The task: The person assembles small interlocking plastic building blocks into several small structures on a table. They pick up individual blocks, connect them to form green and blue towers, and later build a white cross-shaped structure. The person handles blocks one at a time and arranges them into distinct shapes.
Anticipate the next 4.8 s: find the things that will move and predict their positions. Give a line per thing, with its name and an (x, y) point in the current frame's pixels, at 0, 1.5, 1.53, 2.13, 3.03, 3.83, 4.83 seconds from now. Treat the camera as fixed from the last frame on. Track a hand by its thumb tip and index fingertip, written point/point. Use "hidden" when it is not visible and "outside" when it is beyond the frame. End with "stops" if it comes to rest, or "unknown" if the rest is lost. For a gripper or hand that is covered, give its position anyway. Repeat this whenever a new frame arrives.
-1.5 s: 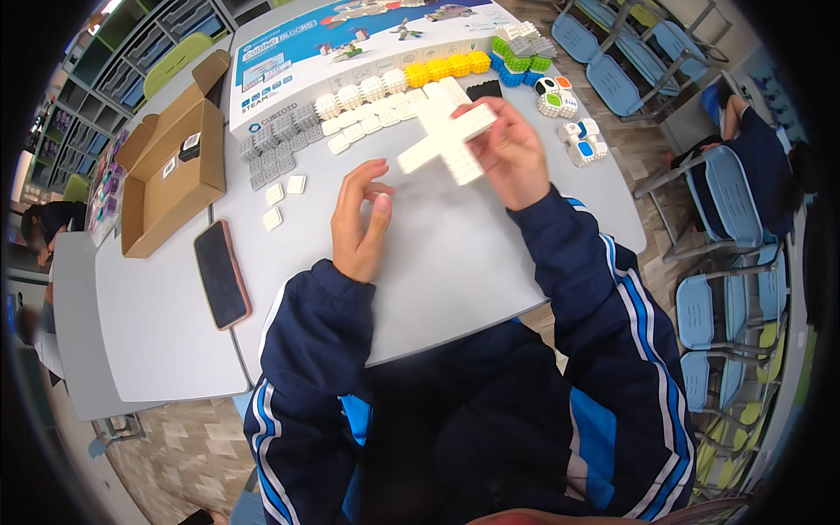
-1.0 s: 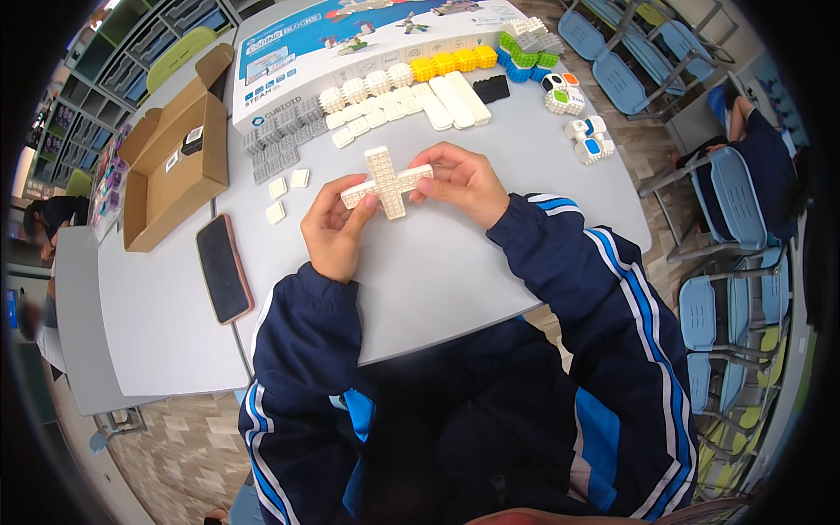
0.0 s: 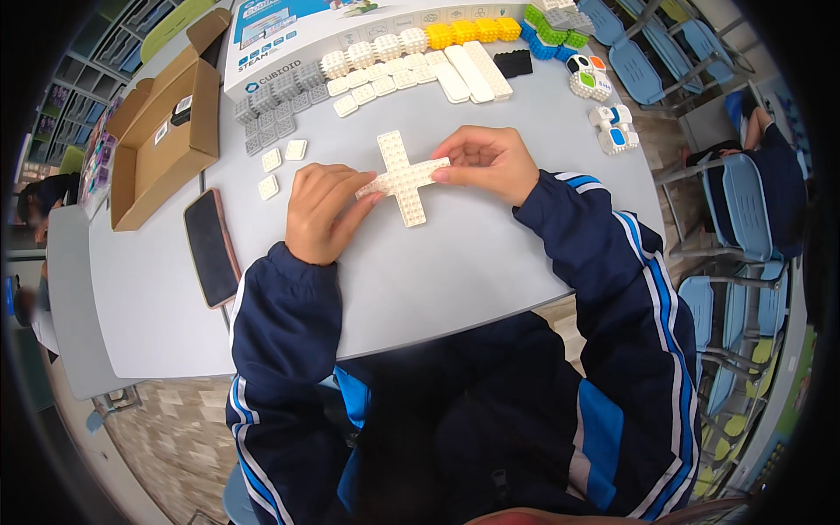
white cross-shaped plate assembly: (402, 179) (420, 193) (421, 192) (413, 206) stops
white motor block with blue face: (608, 131) (608, 131) (608, 131) (556, 135) (422, 158) (400, 170) (405, 161)
left hand: (376, 198)/(370, 175) (380, 212)/(388, 198) (380, 212)/(388, 196) (376, 201)/(381, 170) (394, 198)/(384, 165) (407, 205)/(366, 153) (397, 194)/(364, 159)
right hand: (440, 176)/(436, 163) (435, 200)/(432, 193) (436, 199)/(432, 191) (588, 110)/(600, 92) (441, 163)/(467, 117) (411, 162)/(390, 131) (407, 181)/(397, 112)

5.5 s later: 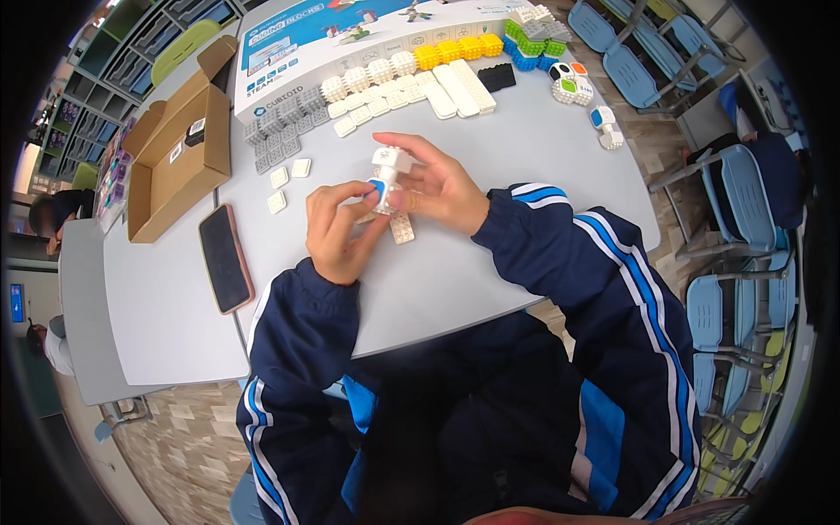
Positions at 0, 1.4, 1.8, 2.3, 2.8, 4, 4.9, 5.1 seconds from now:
white cross-shaped plate assembly: (399, 218) (399, 218) (394, 202) (420, 235) stops
white motor block with blue face: (387, 180) (403, 190) (415, 144) (403, 150) (395, 153) (372, 149) stops
white studded cube: (403, 63) (403, 63) (403, 63) (403, 63) (403, 63) (403, 63) (402, 54) (401, 143)
left hand: (382, 214)/(370, 192) (393, 223)/(384, 192) (395, 215)/(379, 189) (383, 202)/(374, 185) (386, 187)/(384, 172) (386, 170)/(362, 130) (384, 174)/(347, 125) (383, 186)/(344, 129)
right hand: (391, 204)/(377, 139) (407, 214)/(378, 156) (405, 165)/(406, 126) (402, 164)/(380, 139) (396, 168)/(371, 105) (420, 92)/(421, 55) (416, 73)/(408, 48) (424, 151)/(414, 125)

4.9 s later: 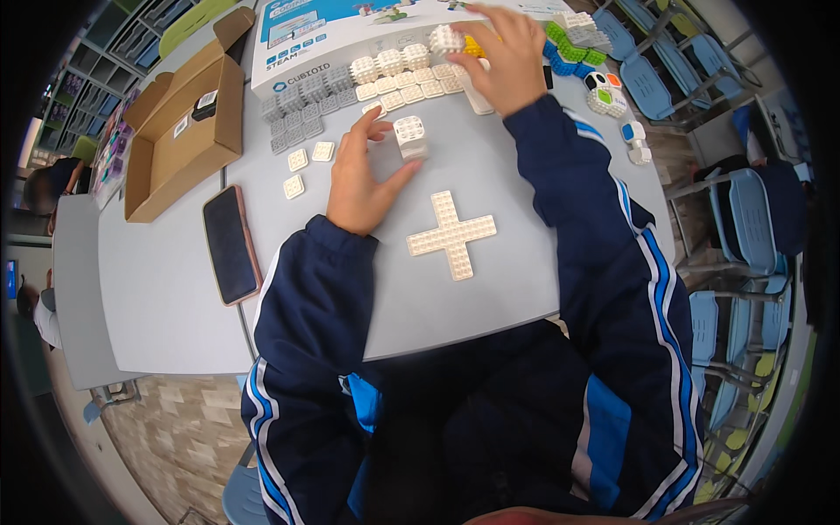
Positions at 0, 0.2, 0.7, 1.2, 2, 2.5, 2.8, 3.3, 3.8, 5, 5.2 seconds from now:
white motor block with blue face: (411, 138) (411, 138) (411, 138) (421, 139) (431, 134) (431, 146) (441, 133) (453, 127) (442, 157) (439, 182) (438, 183)
white studded cube: (446, 41) (442, 135) (436, 167) (417, 179) (405, 162) (400, 165) stops
small white square tile: (323, 151) (323, 151) (323, 151) (323, 151) (323, 151) (323, 151) (324, 148) (327, 142) (408, 179) (406, 196) (416, 204)
left hand: (414, 166)/(380, 109) (414, 179)/(379, 113) (396, 171)/(379, 126) (391, 199)/(388, 120) (402, 178)/(388, 137) (398, 179)/(392, 147) (372, 171)/(357, 137) (333, 153)/(330, 136) (409, 186)/(400, 153) (407, 204)/(397, 172) (411, 207)/(402, 177)
right hand: (457, 63)/(452, 36) (462, 146)/(458, 118) (447, 189)/(437, 150) (443, 171)/(442, 124) (437, 160)/(435, 124) (432, 170)/(445, 131) (438, 163)/(440, 124) (436, 159)/(437, 121) (427, 199)/(420, 150) (427, 217)/(413, 173) (429, 213)/(416, 169)

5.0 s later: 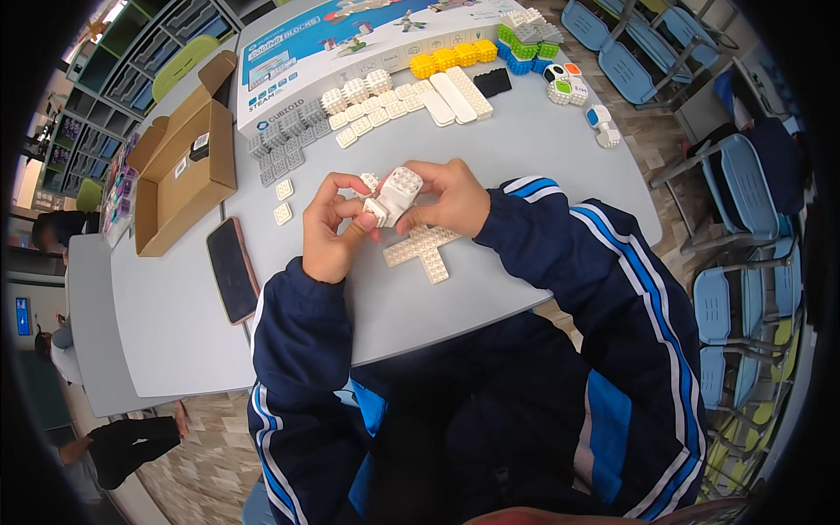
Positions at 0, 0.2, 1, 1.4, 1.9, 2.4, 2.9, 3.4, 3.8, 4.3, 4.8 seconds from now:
white motor block with blue face: (399, 194) (399, 195) (397, 179) (432, 125) (425, 145) (413, 149) (407, 156) (402, 161) (403, 162) (398, 159) (386, 167)
white studded cube: (369, 184) (369, 184) (369, 184) (369, 184) (368, 191) (378, 195) (377, 190) (374, 190) (377, 190) (383, 194) (384, 205)
left hand: (379, 218)/(367, 191) (384, 221)/(373, 195) (387, 215)/(361, 183) (384, 203)/(352, 164) (385, 203)/(369, 171) (398, 208)/(379, 173) (394, 202)/(382, 169) (390, 203)/(377, 171) (391, 206)/(378, 172) (408, 218)/(381, 170) (401, 231)/(373, 154)
right hand: (399, 228)/(382, 190) (400, 224)/(384, 186) (389, 232)/(372, 158) (419, 153)/(430, 101) (425, 176)/(429, 113) (405, 189)/(403, 137) (404, 186)/(411, 157) (405, 187)/(406, 160) (406, 187)/(404, 160) (412, 184)/(399, 140) (413, 218)/(385, 137)

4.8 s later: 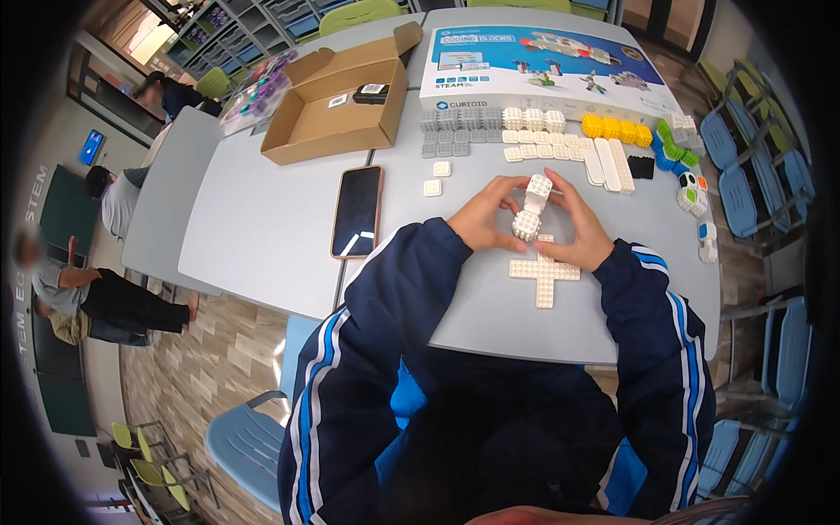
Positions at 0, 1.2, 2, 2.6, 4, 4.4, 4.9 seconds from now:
white motor block with blue face: (537, 194) (535, 208) (536, 196) (536, 200) (536, 198) (542, 191) (561, 196)
white studded cube: (526, 224) (530, 237) (531, 225) (531, 230) (530, 228) (531, 217) (533, 203)
left hand: (524, 253)/(530, 178) (522, 254)/(532, 203) (524, 244)/(529, 183) (522, 250)/(530, 190) (522, 245)/(533, 192) (521, 234)/(534, 179) (511, 211)/(518, 182)
right hand: (540, 247)/(547, 170) (533, 253)/(541, 205) (534, 246)/(540, 187) (537, 251)/(541, 189) (535, 244)/(546, 199) (534, 237)/(549, 187) (547, 214)/(559, 186)

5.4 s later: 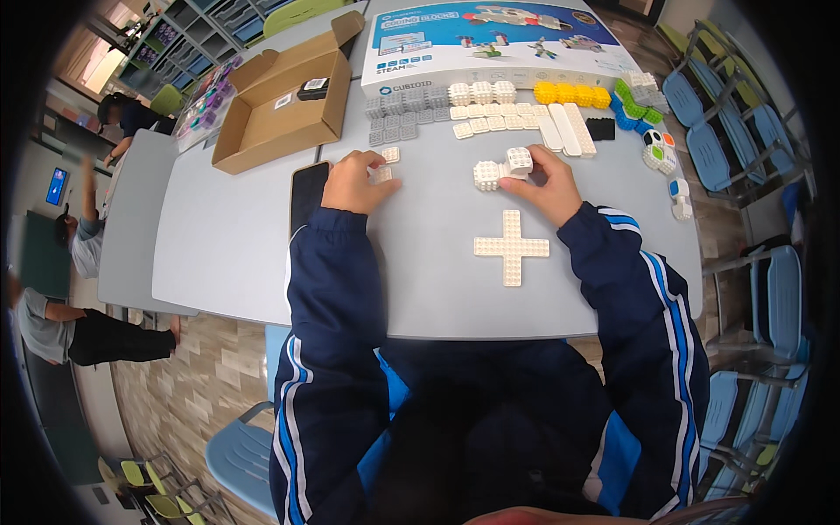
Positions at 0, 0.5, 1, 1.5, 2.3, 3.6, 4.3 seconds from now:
white cross-shaped plate assembly: (512, 247) (512, 247) (512, 247) (512, 247) (512, 247) (510, 247) (508, 220)
white motor block with blue face: (517, 164) (514, 166) (511, 170) (510, 170) (511, 169) (537, 162) (508, 188)
white studded cube: (487, 176) (485, 176) (482, 176) (482, 175) (483, 176) (501, 171) (478, 203)
small white square tile: (383, 173) (433, 176) (457, 180) (460, 182) (459, 185) (455, 174) hidden
left hand: (391, 182)/(380, 164) (434, 186)/(435, 169) (455, 192)/(458, 170) (459, 194)/(464, 168) (463, 196)/(465, 169) (482, 259)/(482, 159) (482, 226)/(474, 153)
right hand: (503, 184)/(515, 163) (501, 191)/(510, 158) (500, 193)/(504, 165) (500, 194)/(506, 167) (499, 192)/(504, 161) (523, 180)/(517, 160) (499, 214)/(494, 188)

